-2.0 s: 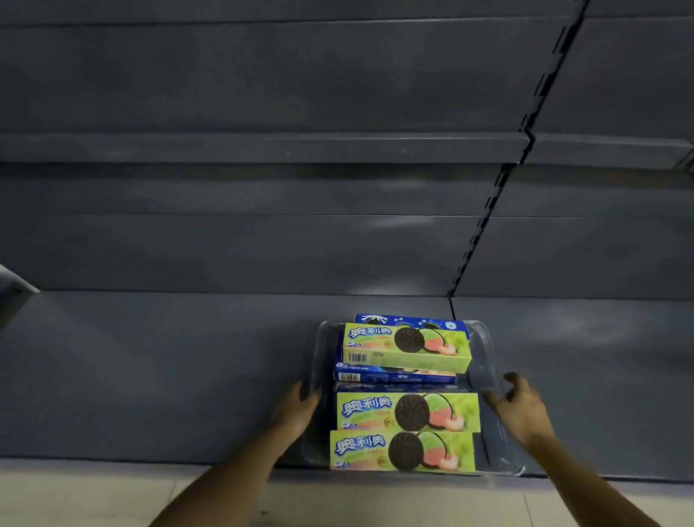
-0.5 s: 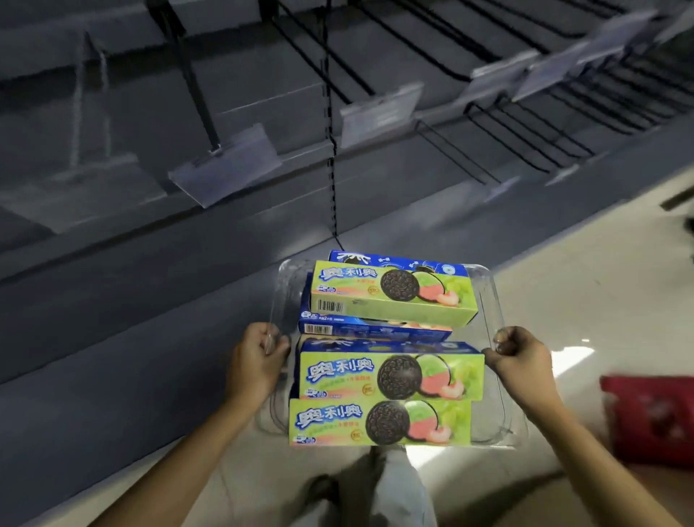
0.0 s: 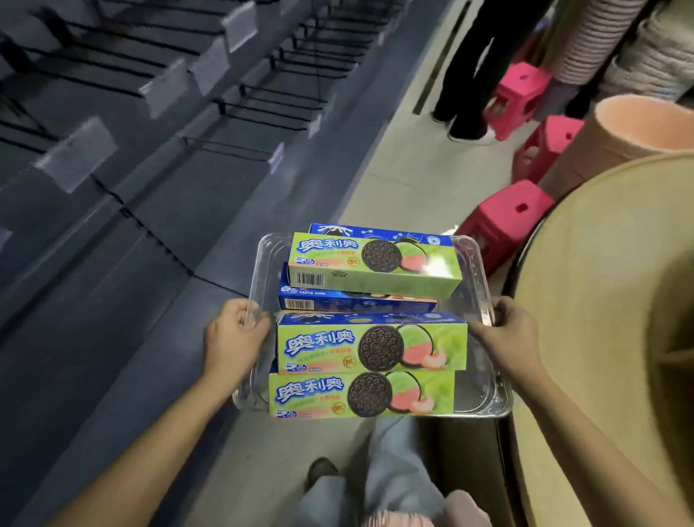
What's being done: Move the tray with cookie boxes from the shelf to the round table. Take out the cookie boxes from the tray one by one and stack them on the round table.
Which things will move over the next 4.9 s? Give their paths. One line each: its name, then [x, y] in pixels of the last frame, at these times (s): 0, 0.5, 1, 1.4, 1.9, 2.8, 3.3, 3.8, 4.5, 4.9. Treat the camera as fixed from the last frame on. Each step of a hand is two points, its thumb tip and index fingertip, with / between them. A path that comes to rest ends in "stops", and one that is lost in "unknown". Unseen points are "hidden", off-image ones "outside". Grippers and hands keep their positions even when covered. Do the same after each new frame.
clear plastic tray: [374, 326] [546, 338] [606, 332] [600, 298] [609, 292] stops
green Oreo box: [374, 264] [374, 264] [374, 264] [374, 264] [374, 264] outside outside [683, 252] outside outside
green Oreo box: [372, 344] [372, 344] [372, 344] [372, 344] [372, 344] [372, 344] [372, 344] [576, 303] outside outside
left hand: [265, 314]/[258, 311] [468, 260]/[455, 251] [571, 244]/[562, 237] [596, 227]/[592, 225] [617, 227]/[613, 226] outside/[690, 224] outside [635, 220]/[684, 210] outside outside
right hand: [466, 325]/[476, 318] [680, 418]/outside outside [638, 382]/[648, 400] [628, 373]/[640, 387] outside outside [624, 284]/outside outside outside

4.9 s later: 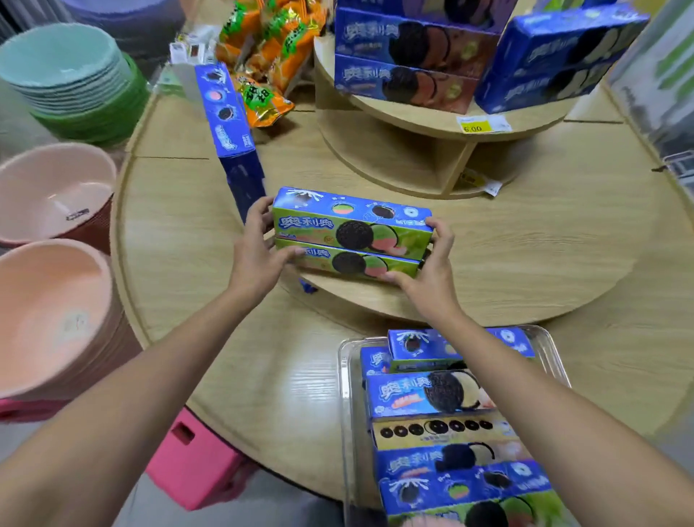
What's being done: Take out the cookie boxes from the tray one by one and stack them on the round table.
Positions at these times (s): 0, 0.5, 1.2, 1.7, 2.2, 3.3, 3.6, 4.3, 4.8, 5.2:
green Oreo box: [352, 225] [326, 224] [333, 231] stops
green Oreo box: [347, 262] [325, 255] [331, 257] stops
green Oreo box: [475, 500] [475, 500] [475, 500] [475, 500] [464, 503] [449, 426] [449, 426] [449, 426] [454, 439] [454, 439]
green Oreo box: [461, 347] [461, 347] [461, 347] [461, 347] [461, 347] [447, 344] [454, 346] [463, 382] [462, 399] [463, 397]
left hand: [302, 254]/[277, 204] [281, 243]/[260, 206] [316, 341]/[315, 310] [409, 477]/[384, 432] outside/[388, 476] [381, 366]/[371, 342] [411, 367]/[391, 332] [397, 385]/[391, 365] [398, 459]/[378, 375] [401, 456]/[368, 365]
right hand: [382, 279]/[419, 224] [364, 267]/[392, 220] [487, 354]/[496, 328] [520, 443]/[517, 406] [527, 522]/[521, 455] [526, 372]/[506, 331] [519, 371]/[509, 333] [534, 388]/[522, 341] [537, 451]/[524, 375] [532, 437]/[528, 368]

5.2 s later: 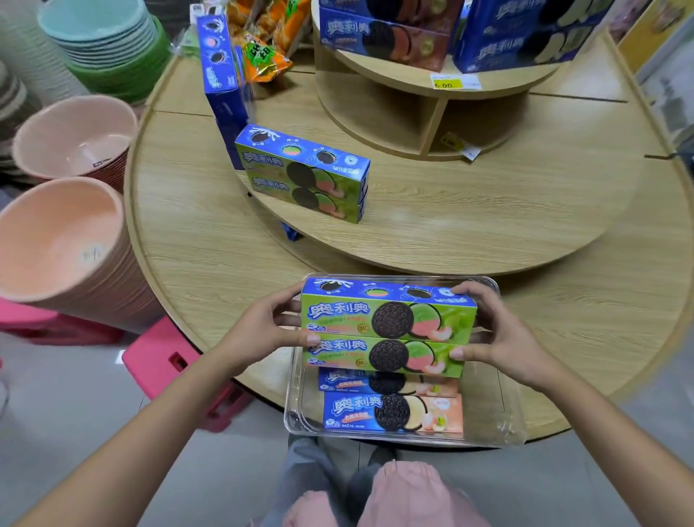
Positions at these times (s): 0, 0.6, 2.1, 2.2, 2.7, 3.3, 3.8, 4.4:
green Oreo box: [386, 355] [300, 153] [301, 149] [297, 146] stops
green Oreo box: [388, 310] [296, 103] [299, 100] [296, 97] stops
blue and peach Oreo box: [387, 320] [387, 320] [387, 320] [387, 320] [387, 320] [389, 319] [395, 344] [398, 332]
left hand: [320, 342]/[315, 283] [229, 130]/[226, 85] [239, 120]/[227, 89] [235, 113]/[213, 82] [323, 291]/[314, 247] [341, 318]/[333, 305] [342, 350]/[327, 318] [348, 349]/[334, 307]
right hand: [449, 355]/[451, 291] [349, 160]/[363, 92] [343, 151]/[381, 87] [343, 148]/[392, 76] [421, 269]/[420, 248] [437, 326]/[434, 326] [442, 375]/[460, 336] [450, 366]/[472, 323]

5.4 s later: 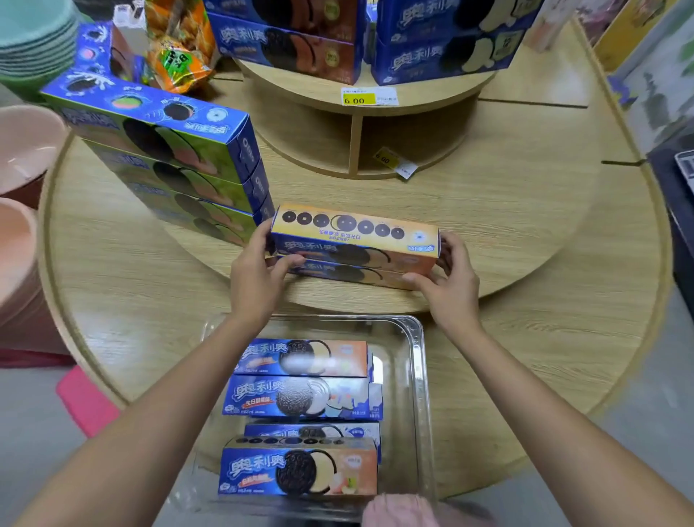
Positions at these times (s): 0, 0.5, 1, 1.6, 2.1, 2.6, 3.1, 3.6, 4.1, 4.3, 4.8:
blue and peach Oreo box: [301, 358] [301, 358] [301, 358] [302, 355] [303, 429] [298, 433] [300, 400] [295, 344] [354, 213] [353, 215] [351, 228]
blue and white Oreo box: [298, 397] [298, 397] [298, 397] [298, 397] [298, 397] [298, 397] [299, 360] [305, 371] stops
left hand: [299, 257]/[275, 220] [279, 258]/[265, 233] [257, 386]/[235, 345] [238, 371]/[221, 331] [239, 445]/[228, 407] [236, 433]/[226, 412] [240, 401]/[227, 372] [236, 353]/[209, 309] [277, 218]/[261, 182] [271, 227]/[251, 184] [254, 450]/[259, 417]
right hand: [405, 281]/[431, 236] [407, 282]/[448, 243] [341, 391]/[357, 356] [351, 381]/[379, 346] [352, 447]/[377, 402] [351, 451]/[368, 410] [349, 413]/[368, 372] [359, 363]/[378, 323] [414, 246]/[440, 207] [419, 252]/[462, 204] [349, 461]/[349, 419]

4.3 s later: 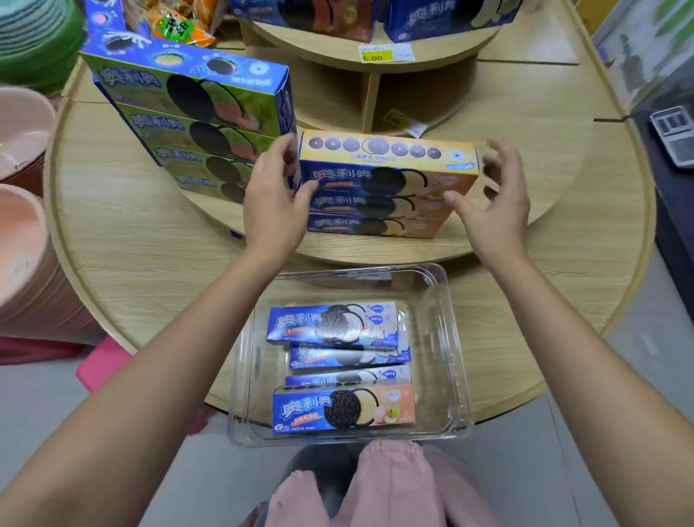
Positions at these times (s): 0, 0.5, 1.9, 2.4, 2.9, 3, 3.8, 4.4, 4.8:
clear plastic tray: [349, 356] [349, 356] [349, 356] [349, 356] [349, 356] [349, 356] [379, 362] [573, 335] [570, 301]
blue and peach Oreo box: [387, 164] [384, 180] stops
blue and peach Oreo box: [344, 407] [346, 408] [390, 250] [396, 126] [395, 129] [394, 143] stops
left hand: [312, 179]/[291, 139] [302, 393]/[301, 366] [326, 272]/[336, 215] [333, 135]/[338, 85] [326, 139]/[324, 77] [300, 165]/[293, 116] [277, 375]/[262, 363] [486, 370]/[463, 351] [503, 337]/[477, 325]
right hand: [449, 196]/[487, 148] [392, 393]/[386, 359] [478, 289]/[484, 225] [478, 156]/[489, 101] [482, 179]/[519, 112] [483, 217]/[511, 164] [468, 351]/[474, 342] [649, 298]/[657, 293] [632, 261]/[638, 257]

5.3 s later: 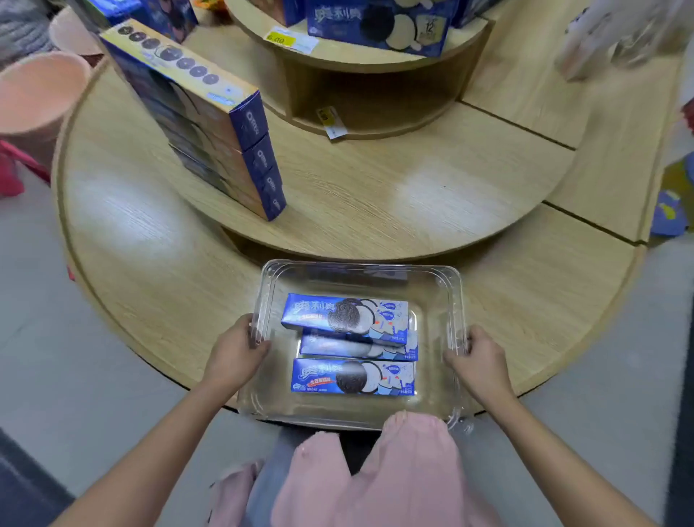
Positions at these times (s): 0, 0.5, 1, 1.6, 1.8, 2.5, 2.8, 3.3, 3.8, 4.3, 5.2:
blue and white Oreo box: [346, 317] [348, 317] [352, 311] [343, 319] [343, 319] [343, 319] [343, 319] [347, 325] [347, 211] [356, 181] [378, 149]
blue and white Oreo box: [354, 377] [354, 377] [354, 377] [361, 376] [360, 380] [358, 298] [359, 291] [358, 298] [367, 240] [364, 224] [362, 225]
left hand: [268, 344]/[259, 321] [315, 333]/[296, 312] [318, 321]/[307, 302] [325, 369]/[306, 362] [321, 379]/[315, 381] [308, 300]/[293, 290] [312, 287]/[293, 279] [307, 291]/[289, 286] [315, 247]/[289, 213] [323, 236]/[303, 190] [322, 162]/[304, 147]
right hand: [446, 348]/[458, 340] [392, 338]/[404, 312] [392, 310]/[398, 306] [381, 369]/[383, 367] [385, 383]/[386, 378] [407, 299]/[415, 291] [407, 290]/[415, 291] [408, 291]/[420, 294] [421, 254]/[432, 227] [407, 252]/[424, 213] [441, 157]/[444, 147]

